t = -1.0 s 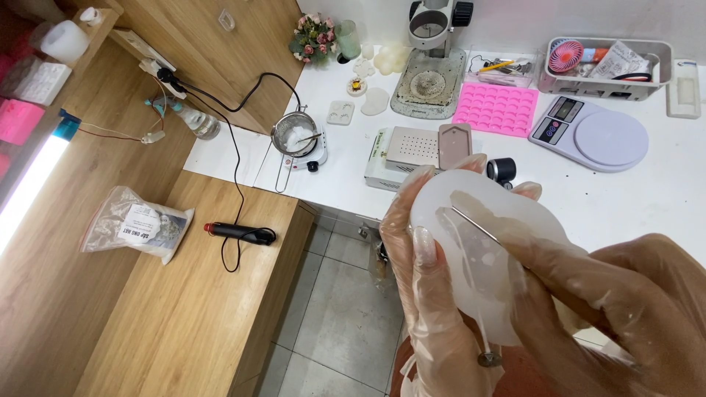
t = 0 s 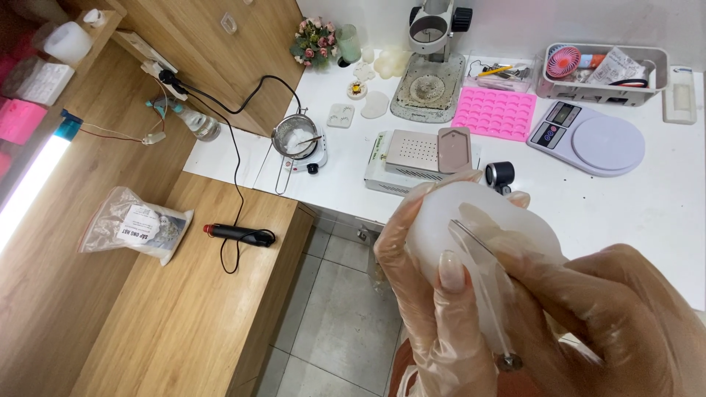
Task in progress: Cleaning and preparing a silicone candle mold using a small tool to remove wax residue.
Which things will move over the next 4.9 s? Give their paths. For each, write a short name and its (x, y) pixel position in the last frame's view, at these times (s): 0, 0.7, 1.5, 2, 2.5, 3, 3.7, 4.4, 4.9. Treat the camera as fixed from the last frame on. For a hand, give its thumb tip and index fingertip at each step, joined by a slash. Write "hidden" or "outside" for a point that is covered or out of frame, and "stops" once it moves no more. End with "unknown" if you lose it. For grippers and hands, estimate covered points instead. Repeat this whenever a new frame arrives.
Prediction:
translucent white silicone mold: (483, 251) (499, 267) (513, 278) (493, 245) (508, 238) (499, 239) (463, 240) (453, 234) (453, 244)
wooden-handled awl: (492, 254) (551, 272) (542, 277) (520, 234) (541, 262) (513, 259) (487, 256) (576, 236) (597, 218)
white candle wick with metal tab: (488, 298) (508, 310) (534, 326) (507, 278) hidden hidden hidden (520, 237) (596, 240)
left hand: outside/(432, 321) (572, 315)/(465, 193) (565, 322)/(500, 216) (490, 246)/(449, 173) (483, 215)/(462, 160) (464, 211)/(441, 168) (424, 200)/(414, 173) (427, 195)/(407, 171) (438, 222)/(425, 226)
right hand: (494, 293)/(526, 260) (537, 298)/(535, 248) (520, 280)/(540, 263) (506, 238)/(517, 226) (523, 277)/(559, 243) (516, 282)/(543, 268) (494, 288)/(523, 280) (581, 245)/(615, 243) (646, 215)/(574, 238)

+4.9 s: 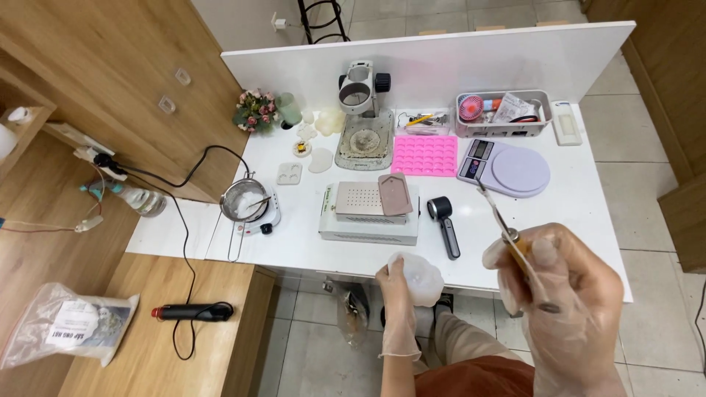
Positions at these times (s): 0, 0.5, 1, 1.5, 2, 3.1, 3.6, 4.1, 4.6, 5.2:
translucent white silicone mold: (418, 279) (432, 252) (430, 263) (426, 255) stops
wooden-handled awl: (516, 240) (513, 222) (503, 218) (480, 228) (460, 253) (498, 302) (501, 264) (491, 268) (472, 267) (481, 252)
white candle wick with metal tab: (521, 259) (514, 237) (488, 224) (456, 227) (438, 255) (407, 261) (420, 269) (410, 272) (394, 284) (393, 253)
left hand: (400, 260)/(390, 265) (414, 235)/(406, 238) (418, 257)/(403, 254) (401, 227)/(409, 219) (423, 234)/(423, 219) (409, 266)/(418, 251) (403, 260)/(410, 231) (402, 253)/(405, 231) (371, 256)/(366, 254) (336, 245)/(380, 227)
right hand: (549, 234)/(506, 260) (534, 216)/(509, 240) (524, 218)/(511, 231) (489, 238)/(493, 236) (467, 262)/(473, 257) (419, 305)/(462, 317) (433, 287)/(469, 293) (432, 297)/(467, 305) (422, 303)/(460, 308) (430, 283)/(462, 290)

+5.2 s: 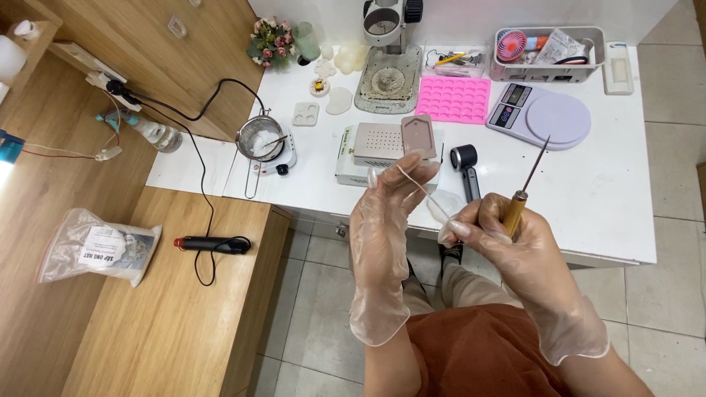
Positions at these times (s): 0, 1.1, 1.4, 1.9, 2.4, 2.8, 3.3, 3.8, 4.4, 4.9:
wooden-handled awl: (521, 197) (482, 201) (493, 208) (492, 252) (497, 259) (500, 257) (500, 256) (495, 263) (475, 278) (457, 285)
white candle wick with metal tab: (425, 193) (425, 207) (445, 209) (455, 242) (459, 251) (459, 252) (459, 251) (455, 258) (440, 268) (430, 275)
left hand: (370, 177)/(415, 163) (402, 191)/(412, 190) (432, 202)/(437, 204) (449, 222)/(455, 224) (440, 226)/(458, 229) (445, 228)/(450, 232) (429, 235)/(436, 236) (435, 237)/(448, 237) (429, 243)/(431, 250) (415, 235)/(428, 242)
right hand: (460, 225)/(494, 234) (449, 225)/(450, 225) (464, 224)/(488, 234) (467, 264)/(492, 273) (473, 266)/(494, 279) (475, 268)/(495, 278) (474, 269)/(491, 279) (470, 277)/(484, 287) (452, 289)/(465, 297) (442, 297)/(458, 302)

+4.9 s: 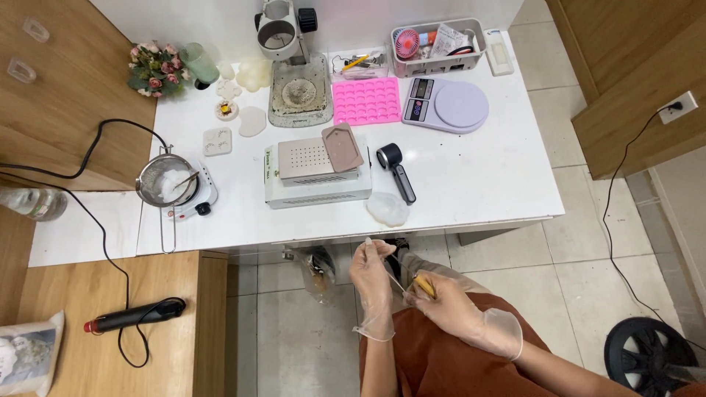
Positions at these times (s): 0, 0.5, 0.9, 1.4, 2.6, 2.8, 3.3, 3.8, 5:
wooden-handled awl: (421, 282) (425, 264) (428, 263) (424, 256) (428, 251) (433, 236) (429, 234) (430, 242) (441, 256)
white candle wick with metal tab: (394, 280) (395, 257) (397, 263) (396, 256) (395, 248) (400, 239) (406, 247) (410, 252) (413, 244)
left hand: (370, 244)/(384, 247) (382, 238)/(392, 235) (376, 241)/(383, 245) (381, 240)/(386, 242) (360, 222)/(367, 224) (368, 225)/(382, 223) (400, 231)/(403, 225) (404, 233)/(403, 224) (408, 228)/(415, 222)
right hand: (411, 298)/(426, 299) (410, 274)/(420, 276) (412, 275)/(426, 277) (411, 271)/(425, 272) (411, 264)/(420, 268) (417, 253)/(414, 249) (415, 257)/(414, 258) (419, 264)/(420, 264) (424, 231)/(416, 240)

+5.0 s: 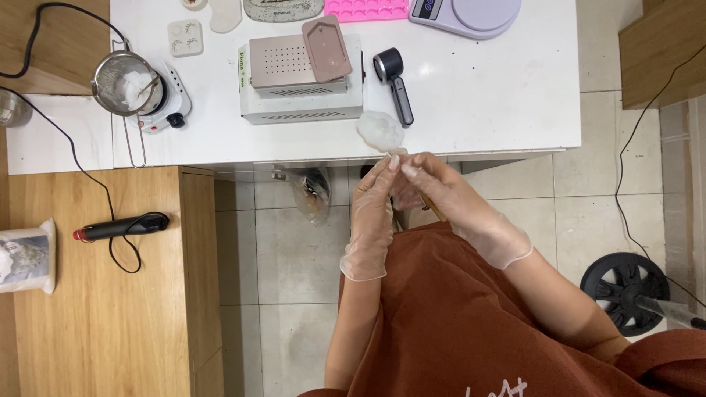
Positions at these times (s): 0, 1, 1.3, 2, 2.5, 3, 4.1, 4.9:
wooden-handled awl: (426, 198) (422, 190) (428, 171) (444, 178) stops
white candle wick with metal tab: (397, 182) (403, 169) (415, 163) (418, 172) (417, 171) (417, 172) (420, 179) (420, 171)
left hand: (392, 163)/(403, 155) (407, 179)/(407, 166) (415, 169)/(404, 144) (414, 170)/(409, 146) (412, 171)/(407, 146) (411, 170)/(405, 145) (410, 170)/(404, 147) (413, 168)/(411, 141)
right hand: (410, 168)/(400, 178) (421, 180)/(417, 189) (432, 178)/(424, 180) (435, 180)/(423, 169) (434, 180)/(426, 174) (433, 181)/(426, 178) stops

